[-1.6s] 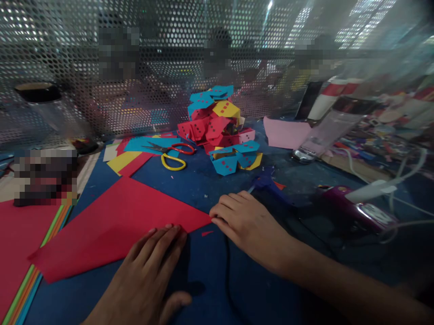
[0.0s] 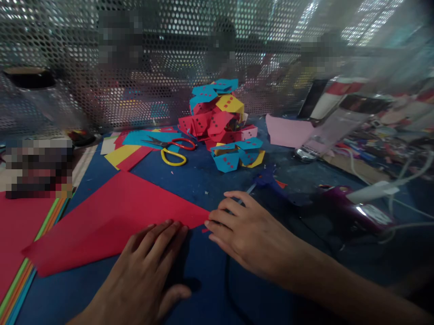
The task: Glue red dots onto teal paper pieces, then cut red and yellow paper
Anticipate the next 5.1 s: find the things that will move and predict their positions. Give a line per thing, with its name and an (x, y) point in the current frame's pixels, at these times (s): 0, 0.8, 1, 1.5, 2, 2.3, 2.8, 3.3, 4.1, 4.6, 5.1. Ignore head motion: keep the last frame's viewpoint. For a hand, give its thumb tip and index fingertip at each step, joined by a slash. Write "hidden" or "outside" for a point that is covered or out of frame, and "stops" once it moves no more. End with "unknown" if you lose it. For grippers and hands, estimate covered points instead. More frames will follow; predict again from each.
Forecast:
left hand: (195, 286)/(187, 231) (193, 290)/(187, 231) (195, 292)/(186, 230) (183, 302)/(181, 234) (147, 311)/(141, 246) (120, 320)/(113, 258) (95, 321)/(88, 268) (88, 322)/(76, 274) (80, 321)/(67, 276) unknown
right hand: (207, 234)/(206, 228) (209, 229)/(201, 222) (202, 240)/(194, 230) (203, 236)/(194, 231) (203, 235)/(190, 230) (204, 236)/(190, 230) (204, 236)/(191, 232) (204, 238)/(193, 232) (204, 237)/(194, 232) stops

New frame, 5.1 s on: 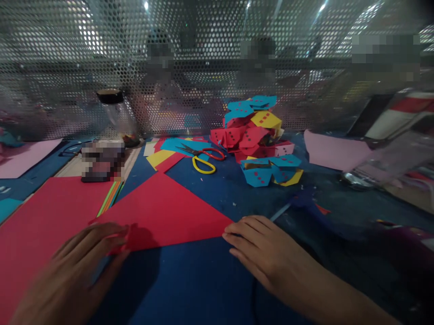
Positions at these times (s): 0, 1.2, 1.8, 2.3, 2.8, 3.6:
right hand: (233, 248)/(225, 245) (236, 223)/(239, 229) (205, 233)/(200, 233) (217, 231)/(209, 227) (234, 225)/(224, 220) (258, 215)/(239, 210)

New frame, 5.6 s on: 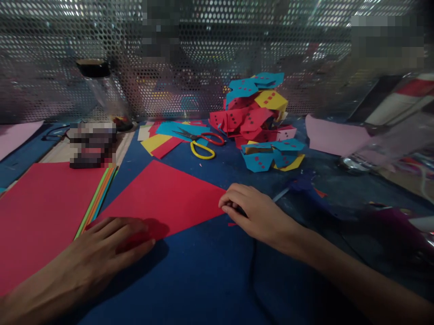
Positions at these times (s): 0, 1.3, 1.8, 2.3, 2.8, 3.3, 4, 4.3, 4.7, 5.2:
folded red paper sheet: (157, 200) (157, 203) (158, 204) (163, 203) (163, 202) (173, 198) (192, 180) (201, 156) (198, 132) (191, 216)
left hand: (128, 246)/(158, 242) (92, 265)/(124, 250) (85, 271)/(119, 255) (131, 232)/(122, 188) (135, 233)/(129, 196) (126, 225)/(131, 199) (137, 184)/(146, 166) (150, 183)/(136, 189) (140, 163)/(139, 154) (135, 225)/(145, 214)
right hand: (226, 206)/(223, 209) (225, 205)/(223, 208) (226, 204)/(223, 209) (221, 205)/(217, 187) (220, 205)/(215, 189) (220, 206)/(216, 189) (244, 170)/(247, 179) (253, 164)/(256, 171) (270, 161)/(269, 158) (233, 198)/(222, 190)

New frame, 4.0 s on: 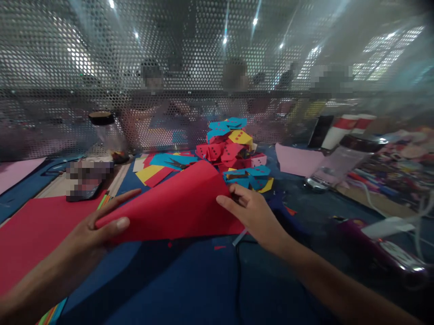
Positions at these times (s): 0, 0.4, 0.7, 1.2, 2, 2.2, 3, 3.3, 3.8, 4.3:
folded red paper sheet: (178, 206) (184, 185) (180, 170) (178, 239) (170, 225) stops
left hand: (131, 212)/(139, 196) (142, 211)/(130, 217) (136, 195)/(135, 187) (127, 251)/(136, 241) (130, 249)/(135, 245) (130, 253)/(134, 243) (132, 249)/(125, 254) (133, 247)/(131, 249) (135, 246)/(133, 242) (129, 243)/(107, 258)
right hand: (217, 195)/(222, 202) (223, 190)/(228, 195) (231, 188)/(233, 185) (213, 220)/(204, 213) (200, 230)/(208, 240) (202, 231)/(210, 241) (202, 231)/(209, 238) (201, 229)/(213, 236) stops

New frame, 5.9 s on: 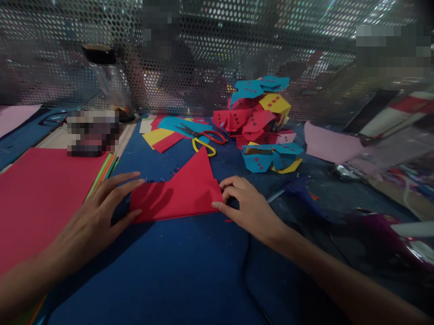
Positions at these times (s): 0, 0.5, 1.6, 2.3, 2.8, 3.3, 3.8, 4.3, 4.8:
left hand: (137, 205)/(144, 182) (136, 220)/(161, 215) (151, 237)/(170, 213) (153, 236)/(171, 217) (154, 239)/(171, 216) (158, 246)/(173, 216) (159, 246)/(175, 218) (166, 247)/(177, 218) (166, 247)/(177, 220)
right hand: (214, 202)/(225, 206) (215, 203)/(225, 206) (216, 200)/(225, 206) (216, 200)/(226, 206) (216, 200)/(225, 205) (216, 201)/(227, 205) (216, 201)/(226, 203) (225, 191)/(228, 192) (182, 210)/(184, 211)

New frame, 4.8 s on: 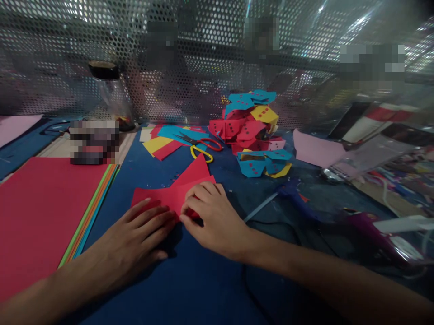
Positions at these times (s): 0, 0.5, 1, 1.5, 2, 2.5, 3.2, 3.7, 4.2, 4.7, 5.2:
left hand: (168, 252)/(178, 224) (168, 251)/(177, 224) (167, 252)/(178, 223) (168, 252)/(178, 224) (168, 251)/(177, 223) (168, 251)/(178, 224) (169, 251)/(180, 224) (170, 247)/(182, 224) (165, 249)/(176, 227) (157, 249)/(170, 225) (149, 250)/(164, 225)
right hand: (183, 214)/(185, 216) (182, 218)/(183, 216) (190, 216)/(189, 213) (203, 214)/(199, 209) (216, 211)/(211, 205) (222, 211)/(215, 203) (225, 205)/(215, 207) (215, 213)/(206, 217) stops

